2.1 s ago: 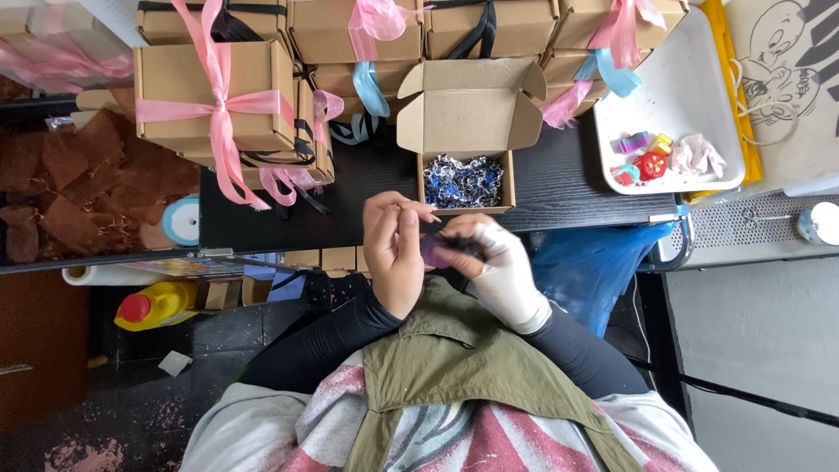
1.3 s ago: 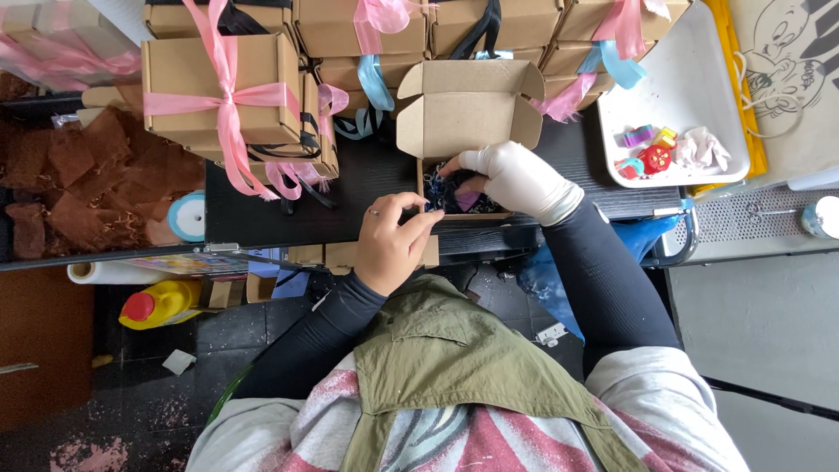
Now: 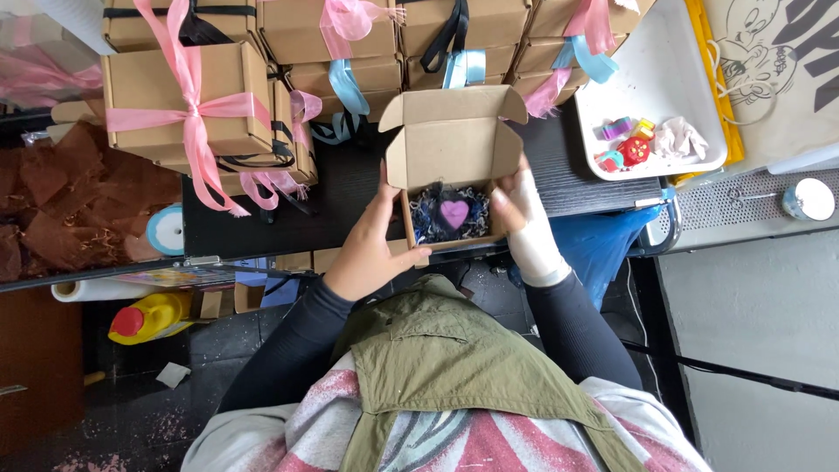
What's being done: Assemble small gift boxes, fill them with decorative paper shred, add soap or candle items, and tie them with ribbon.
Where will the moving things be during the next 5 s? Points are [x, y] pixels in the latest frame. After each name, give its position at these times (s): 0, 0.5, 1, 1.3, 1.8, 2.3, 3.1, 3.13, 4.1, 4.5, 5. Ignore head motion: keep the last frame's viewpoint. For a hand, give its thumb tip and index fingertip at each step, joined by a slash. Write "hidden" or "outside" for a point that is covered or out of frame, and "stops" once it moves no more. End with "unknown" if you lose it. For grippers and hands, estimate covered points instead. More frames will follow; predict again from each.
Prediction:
small brown cardboard gift box: [452, 184] [445, 246] [448, 240] [449, 239] [445, 248] [438, 195] [458, 155] [458, 154] [456, 154] [466, 161] [473, 161]
black ribbon: hidden hidden hidden hidden hidden hidden [272, 280] [272, 280] [279, 274] [277, 274] [298, 297]
left hand: [429, 252]/[380, 163] [401, 254]/[397, 191] [428, 269]/[403, 206] [428, 267]/[370, 185] [417, 268]/[408, 245] [415, 240]/[422, 210] [226, 267]/[193, 269] [225, 266]/[197, 269] [274, 291]/[265, 289] [263, 291]/[262, 292] [309, 338]/[298, 335]
right hand: [496, 192]/[511, 134] [488, 254]/[513, 174] [478, 268]/[502, 205] [480, 264]/[515, 183] [484, 269]/[501, 235] [452, 246]/[440, 217] [466, 174]/[477, 167] [466, 175]/[475, 168] [474, 177]/[478, 176] [483, 182]/[485, 182] [339, 328]/[319, 293]

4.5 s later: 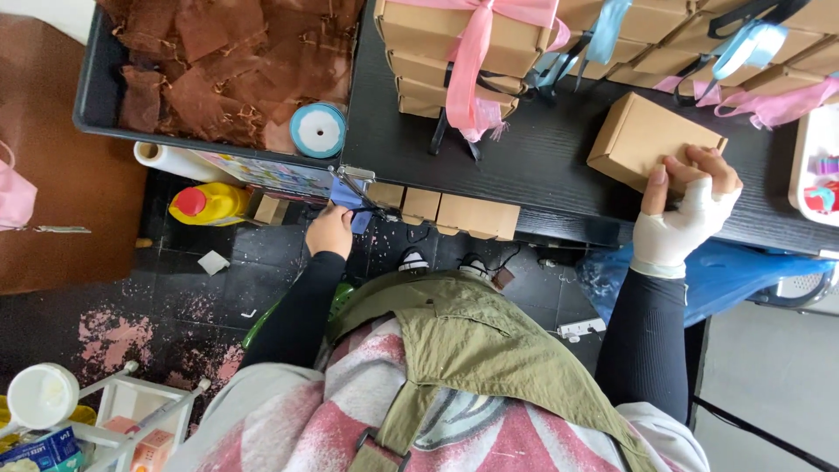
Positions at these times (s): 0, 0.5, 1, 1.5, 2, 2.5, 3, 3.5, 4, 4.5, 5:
small brown cardboard gift box: [650, 147] [659, 149] [659, 149] [659, 149] [659, 149] [659, 149] [659, 149] [653, 146] [610, 160] [594, 211] [585, 171]
black ribbon: [364, 202] [440, 229] [508, 247] [524, 214] [524, 230] [524, 236] [574, 229] [543, 217] [551, 222] [600, 224] [651, 226]
left hand: [349, 214]/[345, 214] [456, 274]/[444, 268] [481, 246]/[463, 246] [462, 199]/[458, 195] [450, 223]/[440, 205] [443, 210]/[441, 228] [479, 237]/[504, 249] [533, 225]/[546, 227] [587, 185]/[582, 179] [586, 165]/[611, 150] [581, 143]/[567, 106]
right hand: [660, 175]/[665, 175] [506, 274]/[485, 232] [548, 256]/[559, 249] [625, 232]/[649, 251] [630, 245]/[626, 256] [633, 245]/[622, 255] [673, 232]/[673, 232] [639, 193]/[708, 122] [593, 214]/[676, 155] [650, 206]/[595, 186] [734, 212]/[720, 219]

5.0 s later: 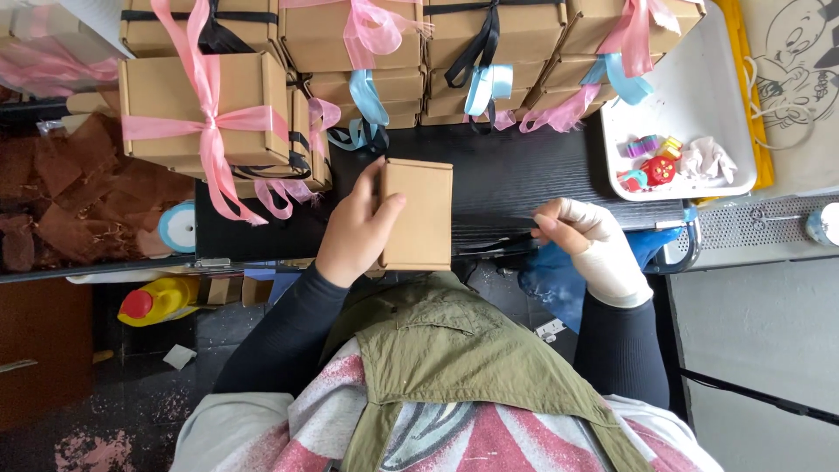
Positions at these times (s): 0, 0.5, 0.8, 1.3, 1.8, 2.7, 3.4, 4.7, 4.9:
small brown cardboard gift box: [417, 215] [433, 205] [433, 178] [434, 204] [425, 211] [426, 209] [437, 199] [475, 230] [477, 230]
black ribbon: [496, 245] [512, 204] [488, 216] [476, 188] [513, 202] [532, 228] hidden [465, 230] [465, 228]
left hand: [396, 196]/[386, 162] [427, 199]/[373, 139] [491, 235]/[480, 129] [465, 251]/[453, 151] [442, 270]/[463, 177] [447, 265]/[460, 193] [474, 228]/[463, 161] [445, 221]/[451, 190] [449, 217]/[451, 187]
right hand: [542, 221]/[537, 228] [559, 191]/[560, 198] [466, 237]/[481, 177] [497, 177]/[479, 179] [580, 163]/[571, 182] [632, 246]/[675, 159] [434, 232]/[436, 221] [497, 247]/[510, 257] [500, 246]/[503, 266]

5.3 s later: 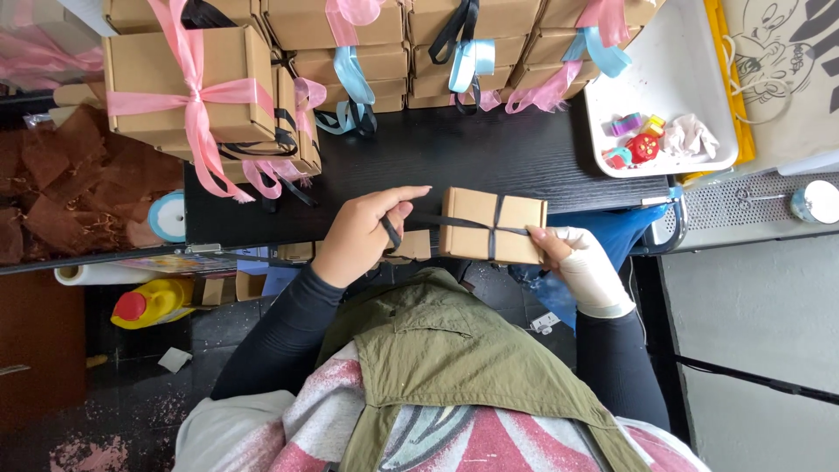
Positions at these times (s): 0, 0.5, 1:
small brown cardboard gift box: [493, 227] [525, 215] [528, 177]
black ribbon: [490, 228] [488, 221] [494, 187]
left hand: [407, 206]/[420, 181] [436, 250]/[434, 241] [453, 244]/[438, 234]
right hand: [535, 226]/[535, 254] [516, 230]/[501, 226] [524, 219]/[499, 215]

